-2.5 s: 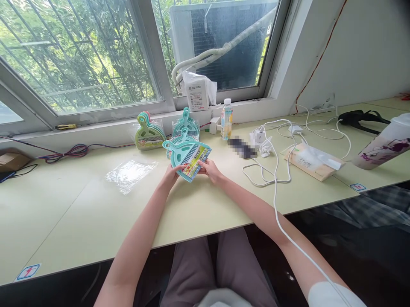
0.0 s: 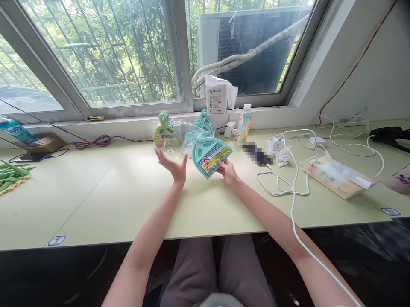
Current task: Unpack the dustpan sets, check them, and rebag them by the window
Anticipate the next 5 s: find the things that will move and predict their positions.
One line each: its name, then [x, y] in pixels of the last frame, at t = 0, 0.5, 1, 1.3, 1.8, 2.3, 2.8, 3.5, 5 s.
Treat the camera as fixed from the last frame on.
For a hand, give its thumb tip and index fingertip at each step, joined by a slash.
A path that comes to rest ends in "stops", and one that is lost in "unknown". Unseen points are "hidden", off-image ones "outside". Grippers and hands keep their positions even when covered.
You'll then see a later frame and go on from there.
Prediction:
teal dustpan and brush set with label: [210, 155] [210, 156] [209, 154] [210, 154] [212, 152] [211, 153] [203, 159] [209, 158] [154, 141]
clear plastic bag: [176, 145] [182, 145] [195, 149] [200, 150] [208, 150] [210, 153] [202, 162] [209, 159] [155, 142]
left hand: [183, 154]/[162, 148] [186, 155]/[189, 149] [203, 164]/[206, 160] [207, 168]/[209, 162] [210, 167]/[214, 161] [205, 165]/[206, 160] [190, 163]/[194, 160] [202, 170]/[206, 168] [150, 154]/[151, 153]
right hand: [216, 160]/[216, 159] [216, 158]/[216, 158] [214, 160]/[215, 160] [214, 160]/[216, 158] [215, 159]/[218, 158] [215, 160]/[216, 159] [221, 163]/[216, 154] [224, 158]/[224, 150] [178, 147]/[175, 145]

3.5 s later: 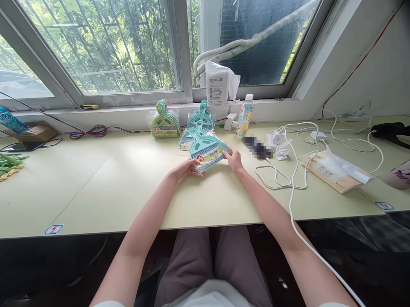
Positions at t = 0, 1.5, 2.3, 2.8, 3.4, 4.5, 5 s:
teal dustpan and brush set with label: [208, 149] [150, 131] [156, 123] [155, 119] [165, 122] stops
clear plastic bag: [208, 151] [150, 132] [156, 124] [155, 119] [165, 123] stops
teal dustpan: [188, 139] [188, 139] [188, 139] [193, 143] [206, 150] [192, 134] [205, 141]
small teal hand brush: [188, 142] [188, 142] [188, 142] [193, 145] [206, 153] [195, 137] [207, 144]
colorful paper label: [186, 147] [186, 147] [186, 147] [189, 149] [213, 164] [261, 148] [260, 147]
clear plastic bag: [187, 142] [187, 142] [187, 142] [191, 145] [206, 153] [193, 134] [205, 142]
left hand: [201, 162]/[205, 160] [147, 146]/[148, 144] [153, 138]/[150, 134] [163, 137]/[164, 134] [196, 151]/[194, 152] [188, 146]/[184, 141] [187, 143]/[191, 147]
right hand: [223, 150]/[224, 142] [176, 139]/[173, 137] [176, 135]/[180, 135] [209, 145]/[213, 145] [218, 145]/[218, 145] [225, 143]/[230, 142] [214, 146]/[215, 147]

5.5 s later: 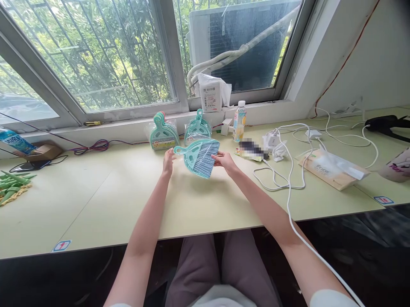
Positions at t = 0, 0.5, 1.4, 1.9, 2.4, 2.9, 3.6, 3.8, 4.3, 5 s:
teal dustpan: [198, 159] [202, 161] [205, 150] [207, 172] [200, 169] [192, 174] [195, 174] [206, 174] [220, 178] [212, 170]
small teal hand brush: [201, 158] [204, 159] [207, 152] [206, 171] [226, 149] [232, 167] [229, 169] [226, 173] [222, 178] [213, 172]
clear plastic bag: [192, 159] [170, 166] [151, 168] stops
left hand: [174, 150]/[175, 150] [157, 161]/[157, 160] [177, 152]/[181, 156] [198, 157]/[203, 158] [188, 158]/[192, 162] [169, 156]/[173, 158] [184, 165]/[182, 168] [194, 167]/[193, 172] [200, 170]/[206, 168] [208, 164]/[210, 163]
right hand: [209, 156]/[209, 155] [214, 155]/[214, 153] [217, 153]/[217, 151] [208, 158]/[210, 158] [224, 144]/[224, 147] [236, 147]/[236, 150] [224, 160]/[227, 159] [217, 164]/[221, 163] [212, 171]/[214, 170] [214, 154]/[213, 156]

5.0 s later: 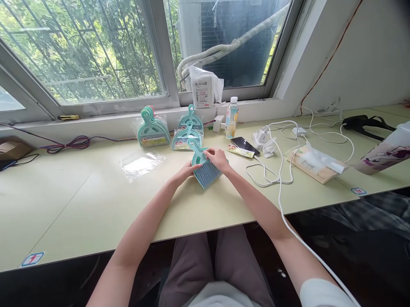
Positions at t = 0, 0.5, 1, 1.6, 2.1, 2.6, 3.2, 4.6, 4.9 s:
teal dustpan: [204, 167] [186, 154] [178, 151] [191, 149] [189, 148] [195, 147] [200, 146] [195, 148] [196, 145]
small teal hand brush: [206, 170] [188, 156] [181, 153] [192, 151] [190, 150] [197, 149] [201, 148] [197, 149] [198, 147]
colorful paper label: [241, 151] [214, 156] [210, 157] [196, 158] [191, 157] [199, 153] [205, 152] stops
clear plastic bag: [142, 165] [142, 165] [142, 165] [142, 165] [142, 165] [142, 165] hidden [161, 141] [162, 141]
left hand: [201, 162]/[203, 160] [180, 155]/[181, 153] [174, 155]/[174, 153] [191, 160]/[189, 150] [192, 161]/[188, 151] [167, 154]/[165, 151] unknown
right hand: [206, 151]/[206, 153] [218, 157]/[212, 156] [209, 156]/[208, 154] [191, 162]/[192, 149] [199, 156]/[201, 149] [205, 153]/[208, 148] [209, 152]/[212, 145] [203, 154]/[207, 149] [204, 152]/[207, 148]

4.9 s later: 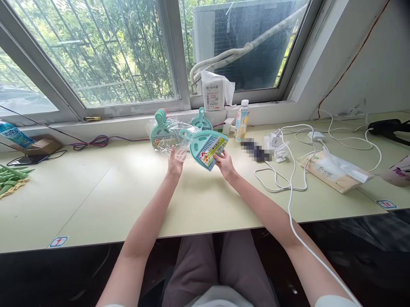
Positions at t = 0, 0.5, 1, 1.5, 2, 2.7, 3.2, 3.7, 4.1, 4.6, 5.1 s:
clear plastic bag: [174, 141] [185, 142] [187, 145] [190, 141] [193, 142] [186, 146] [187, 146] [188, 146] [189, 145] [186, 148] [181, 144]
left hand: [175, 148]/[171, 148] [197, 153]/[197, 146] [204, 156]/[202, 147] [206, 157]/[185, 143] [201, 162]/[205, 152] [203, 162]/[210, 157] [198, 160]/[206, 157] [197, 164]/[204, 155] [203, 164]/[209, 157] [205, 160]/[206, 151] [192, 151]/[168, 145]
right hand: [213, 154]/[216, 150] [211, 154]/[213, 152] [213, 154]/[215, 150] [215, 153]/[217, 148] [213, 155]/[215, 152] [208, 157]/[210, 155] [208, 158]/[210, 155] [208, 158]/[209, 155] [208, 158]/[210, 155] [206, 159]/[207, 156] [210, 155]/[212, 152]

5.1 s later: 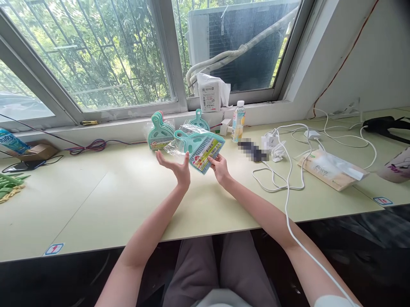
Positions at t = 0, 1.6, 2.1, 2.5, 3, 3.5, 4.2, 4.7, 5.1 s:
teal dustpan: [202, 148] [181, 159] [180, 159] [181, 158] [203, 143] [192, 151] [203, 142] stops
small teal hand brush: [204, 150] [186, 159] [185, 160] [185, 159] [205, 146] [195, 152] [204, 144] stops
colorful paper label: [208, 154] [196, 163] [195, 164] [196, 163] [210, 153] [201, 157] [208, 152] stops
clear plastic bag: [176, 147] hidden [179, 140] [184, 142] [189, 145] [182, 158] [200, 145] [206, 146] [206, 146]
right hand: [207, 156]/[209, 154] [198, 165]/[204, 146] [197, 165]/[205, 145] [197, 165]/[209, 145] [211, 153]/[228, 144] [204, 158]/[220, 144] [209, 153]/[229, 143] [212, 153]/[232, 144] [212, 153]/[231, 145]

